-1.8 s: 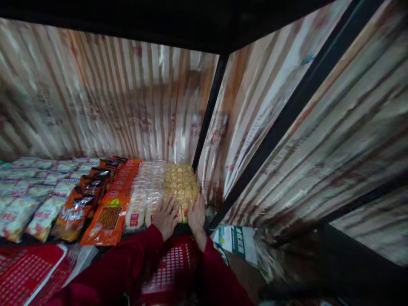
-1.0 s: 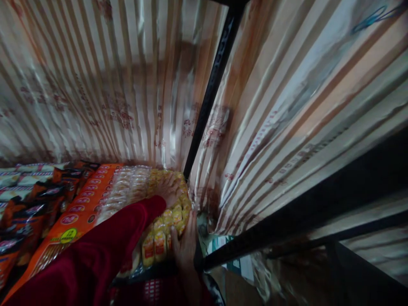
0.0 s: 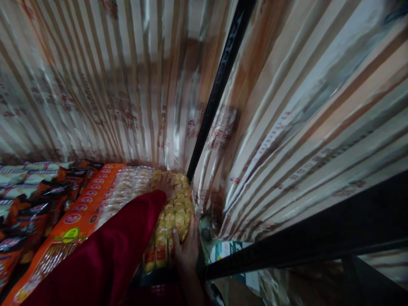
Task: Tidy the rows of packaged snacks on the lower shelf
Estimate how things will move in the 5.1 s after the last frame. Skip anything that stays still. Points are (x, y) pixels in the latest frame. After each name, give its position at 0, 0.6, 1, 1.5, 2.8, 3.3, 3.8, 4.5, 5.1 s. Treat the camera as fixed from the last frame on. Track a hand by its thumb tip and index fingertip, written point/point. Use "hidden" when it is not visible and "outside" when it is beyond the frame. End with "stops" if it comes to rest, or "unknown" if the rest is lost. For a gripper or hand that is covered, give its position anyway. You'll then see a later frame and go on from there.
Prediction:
left hand: (179, 184)/(175, 175) (189, 187)/(185, 177) (191, 187)/(188, 179) (188, 190)/(190, 187) (189, 186)/(191, 186) (194, 192)/(192, 190) (190, 191)/(190, 193) (193, 194)/(192, 196) unknown

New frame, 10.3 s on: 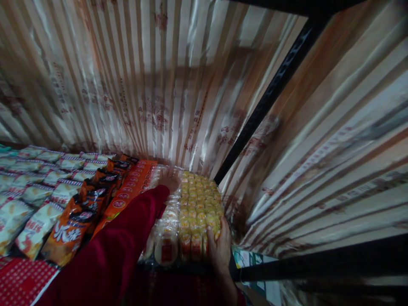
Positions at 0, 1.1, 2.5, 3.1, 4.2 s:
left hand: (179, 179)/(176, 171) (178, 192)/(180, 181) (161, 296)/(167, 264) (144, 276)/(148, 248) (143, 285)/(154, 260)
right hand: (211, 228)/(221, 217) (211, 228)/(223, 217) (193, 256)/(212, 239) (160, 279)/(162, 255) (161, 284)/(159, 257)

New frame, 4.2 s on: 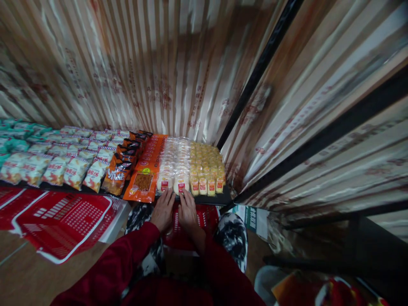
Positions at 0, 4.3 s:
round white cake packet with red label: (164, 184) (178, 220)
left hand: (170, 206)/(176, 195) (176, 225)/(177, 222)
right hand: (182, 206)/(179, 192) (177, 220)/(176, 217)

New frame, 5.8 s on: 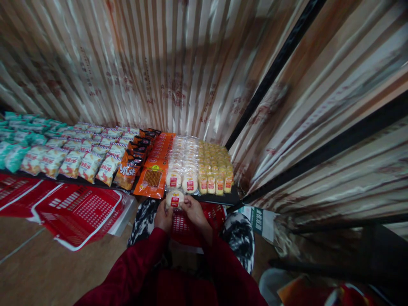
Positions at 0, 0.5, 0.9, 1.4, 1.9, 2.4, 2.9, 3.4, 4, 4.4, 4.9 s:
round white cake packet with red label: (175, 200) (175, 193) (173, 186) (173, 184) (174, 184) (174, 184) (175, 182) hidden hidden hidden hidden
left hand: (170, 207)/(168, 200) (170, 208)/(174, 196) (170, 205)/(175, 190) (170, 205)/(175, 189) (172, 202)/(175, 190) (173, 200)/(174, 190) (173, 200)/(177, 190) (182, 185)/(181, 175) (189, 187)/(185, 176) stops
right hand: (180, 203)/(179, 201) (181, 196)/(180, 195) (178, 190)/(178, 187) (180, 189)/(179, 181) (183, 191)/(182, 180) (187, 190)/(187, 181) (181, 188)/(182, 177) (186, 187)/(188, 176) (211, 183)/(225, 175) (211, 183)/(220, 175) (215, 181)/(225, 173)

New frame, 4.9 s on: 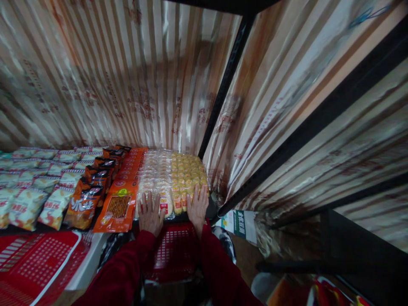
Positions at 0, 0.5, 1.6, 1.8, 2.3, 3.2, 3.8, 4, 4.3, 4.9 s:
left hand: (161, 208)/(158, 195) (162, 209)/(160, 196) (199, 179)/(195, 172) (199, 180)/(195, 173) (204, 174)/(198, 168) (194, 169)/(188, 163) (194, 166)/(190, 160) (190, 166)/(184, 160) (191, 166)/(185, 161) (192, 180)/(188, 172)

